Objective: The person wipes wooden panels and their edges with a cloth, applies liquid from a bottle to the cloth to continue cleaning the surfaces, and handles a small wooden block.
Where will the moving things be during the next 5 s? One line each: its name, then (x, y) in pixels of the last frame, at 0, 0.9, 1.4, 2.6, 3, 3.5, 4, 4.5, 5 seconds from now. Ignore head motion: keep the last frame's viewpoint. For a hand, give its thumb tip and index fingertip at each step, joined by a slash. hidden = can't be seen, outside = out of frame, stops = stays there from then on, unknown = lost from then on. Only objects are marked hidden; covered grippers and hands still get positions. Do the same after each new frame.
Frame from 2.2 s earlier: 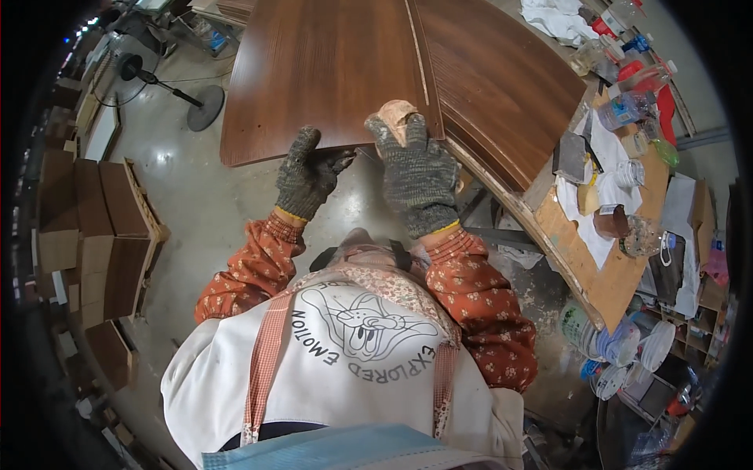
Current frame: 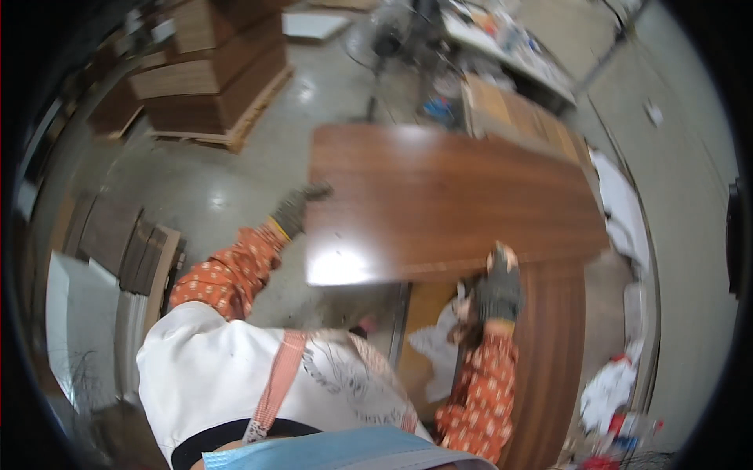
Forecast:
crumpled beige cloth: (506, 256) (448, 303) (413, 294) (501, 453) (501, 418) (463, 379) (445, 354) (449, 351) (457, 347)
long brown wood-grain panel: (453, 202) (459, 259) (475, 276) (574, 381) stops
small tan block: outside outside outside outside outside outside (544, 357) (469, 275) (583, 382)
left hand: (326, 194)/(334, 187) (303, 186)/(315, 189) (337, 156)/(347, 162) (517, 437)/(529, 433) (508, 399)/(523, 401) (472, 360)/(483, 348) (444, 339)/(456, 328) (449, 331)/(456, 316) (461, 322)/(462, 313)
right hand: (489, 271)/(497, 245) (424, 312)/(444, 296) (396, 315)/(420, 300) outside outside outside (550, 368)/(568, 352) (517, 300)/(528, 279) (572, 391)/(584, 377)

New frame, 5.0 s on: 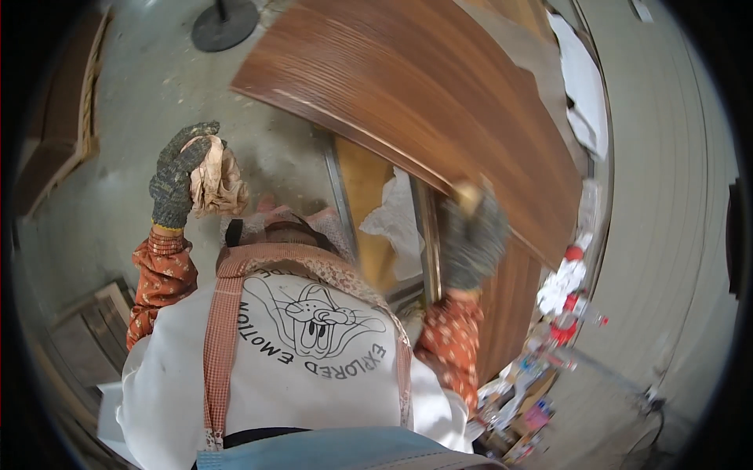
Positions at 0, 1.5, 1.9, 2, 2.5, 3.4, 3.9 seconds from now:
crumpled beige cloth: (216, 179) (209, 178) (249, 193) (210, 174) (249, 191) (229, 133) (581, 228)
long brown wood-grain panel: (441, 106) (446, 135) (433, 129) (411, 110) (465, 130) stops
small tan block: (467, 195) (566, 287) (554, 268) (541, 258) (364, 170) (489, 184) hidden
left hand: (197, 148)/(209, 131) (174, 140)/(192, 111) (207, 177)/(227, 136) (173, 133)/(179, 105) (224, 146)/(235, 127) (160, 80)/(209, 57) (553, 257)/(565, 236)
right hand: (459, 206)/(478, 182) (547, 280)/(563, 273) (534, 264)/(541, 247) (519, 256)/(524, 241) (380, 190)/(362, 169) (499, 207)/(498, 192) (593, 276)/(599, 270)

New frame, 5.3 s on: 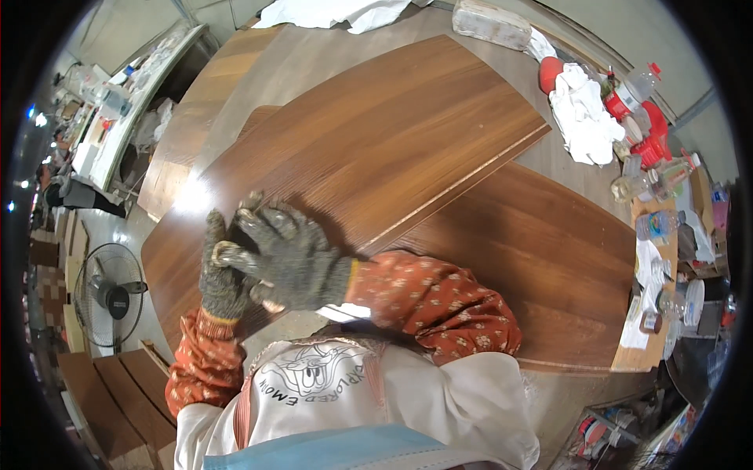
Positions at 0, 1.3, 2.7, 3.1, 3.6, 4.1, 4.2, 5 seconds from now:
crumpled beige cloth: (256, 282) (386, 184) (456, 371) (530, 345) (599, 321) (551, 280) (540, 262) (205, 195)
long brown wood-grain panel: (347, 164) (279, 142) (419, 232) (329, 188) stops
left hand: (217, 234)/(220, 203) (80, 178)/(80, 154) (202, 214)/(205, 198) (241, 230)/(238, 210) (356, 272)/(374, 219) (513, 304)/(533, 279) (513, 282)/(531, 264) (213, 222)/(195, 213)
right hand: (254, 287)/(226, 251) (390, 229)/(403, 228) (518, 367)/(541, 348) (487, 310)/(499, 294) (611, 310)/(641, 296) (636, 294)/(654, 290) (632, 292)/(642, 292) (632, 260)/(637, 257)

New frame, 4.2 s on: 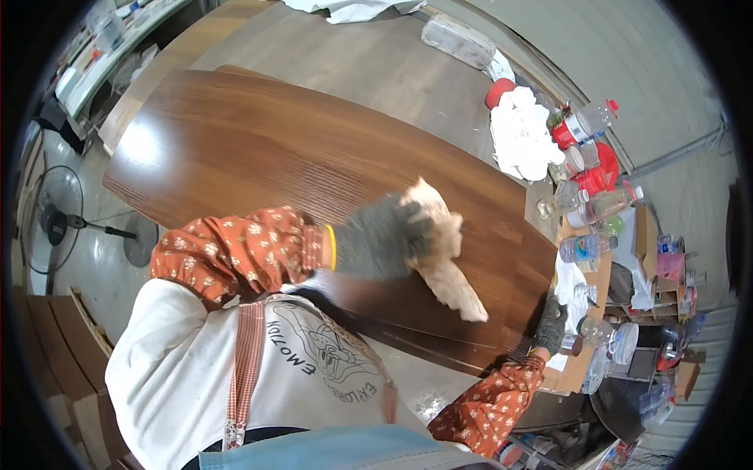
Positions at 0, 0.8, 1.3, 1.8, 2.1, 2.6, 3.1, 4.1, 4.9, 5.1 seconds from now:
crumpled beige cloth: (440, 241) (160, 143) (296, 171) (170, 170) (103, 172) (104, 191) (89, 178) (130, 100) (117, 112) (122, 104)
small tan block: hidden hidden hidden (409, 183) (181, 161) (164, 130) (155, 110) (191, 68) (175, 98) (121, 196)
left hand: (411, 257)/(430, 242) (160, 168)/(148, 157) (303, 176)/(308, 145) (169, 212)/(164, 185) (107, 203)/(98, 185) (107, 225)/(98, 207) (88, 209)/(85, 191) (116, 111)/(127, 101) (121, 109)/(130, 101) (125, 103)/(135, 95)
right hand: (551, 298)/(564, 300) (553, 267)/(560, 267) (500, 212)/(510, 194) (377, 203)/(400, 166) (173, 179)/(192, 128) (124, 170)/(125, 148) (148, 114)/(162, 101) (189, 70)/(195, 59) (171, 108)/(178, 90) (123, 209)/(121, 182)

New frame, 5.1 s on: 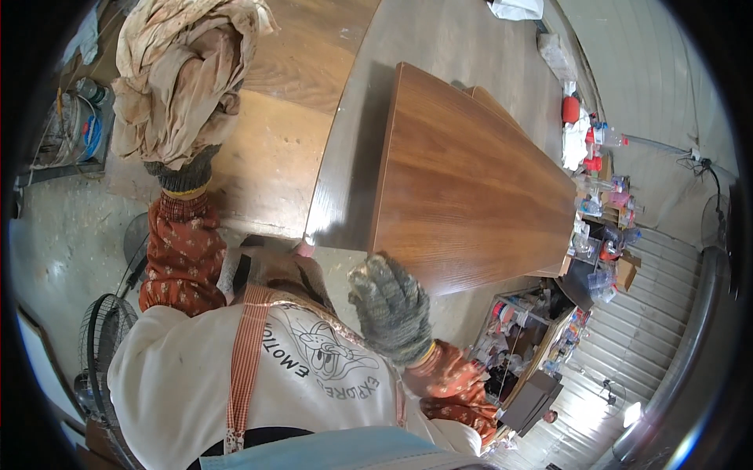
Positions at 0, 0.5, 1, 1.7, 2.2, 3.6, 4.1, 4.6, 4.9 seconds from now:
crumpled beige cloth: (182, 76) (274, 124) (469, 160) (443, 135) (440, 118) (523, 200) (512, 212) stops
long brown wood-grain panel: (471, 188) (471, 188) (487, 207) (484, 189) (484, 189) (484, 189) (500, 177) (479, 161) (459, 141)
small tan block: (359, 277) (358, 274) (357, 272) (486, 269) (500, 259) hidden hidden hidden hidden
left hand: (197, 73)/(222, 53) (285, 100)/(312, 86) (455, 169)/(491, 152) (421, 148)/(446, 127) (401, 134)/(428, 113) (498, 223)/(515, 209) (492, 236)/(505, 220) (483, 230)/(500, 219) (485, 229)/(502, 215)
right hand: (361, 289)/(358, 262) (377, 186)/(371, 154) (358, 293)/(359, 282) (486, 273)/(498, 262) (499, 261)/(510, 254) (568, 243)/(570, 238) (585, 233)/(580, 227) (575, 227)/(574, 219) (564, 225)/(563, 215)

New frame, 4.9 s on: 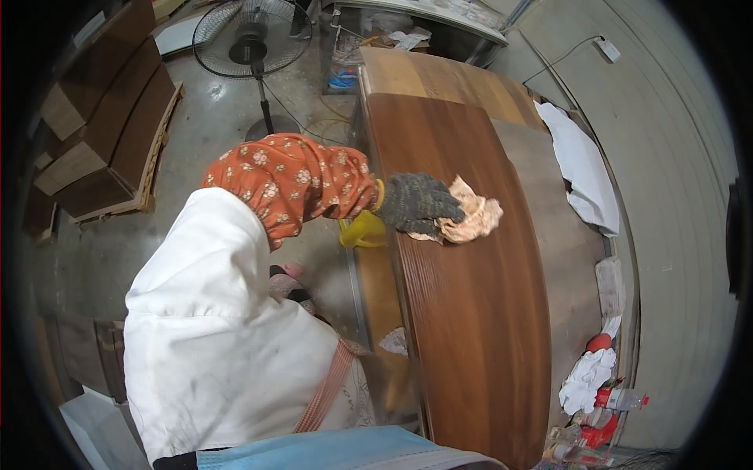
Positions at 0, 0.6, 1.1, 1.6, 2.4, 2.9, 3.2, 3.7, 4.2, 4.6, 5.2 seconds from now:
crumpled beige cloth: (468, 215) (441, 151) (442, 163) (449, 220) (431, 239) (429, 244) (431, 243) (427, 238) (429, 220) (427, 232) (421, 468)
long brown wood-grain panel: (471, 258) (456, 310) (456, 310) (456, 310) (456, 310) (456, 310) (456, 310) (456, 310) (434, 333) (428, 313) (421, 293)
small tan block: hidden (422, 305) (390, 250) (384, 286) (359, 339) (335, 339) outside (375, 460) outside outside outside
left hand: (432, 229)/(458, 214) (427, 155)/(437, 132) (418, 167)/(431, 144) (420, 218)/(443, 216) (397, 229)/(418, 229) (392, 228)/(415, 229) (394, 227)/(417, 227) (387, 224)/(411, 221) (386, 208)/(410, 202) (393, 238)/(417, 222) (376, 466)/outside
right hand: (510, 440)/(516, 438) (412, 302)/(444, 304) (383, 258)/(402, 245) (376, 291)/(387, 292) (353, 339)/(360, 345) (322, 335)/(335, 346) outside (371, 459)/(379, 466) outside outside outside

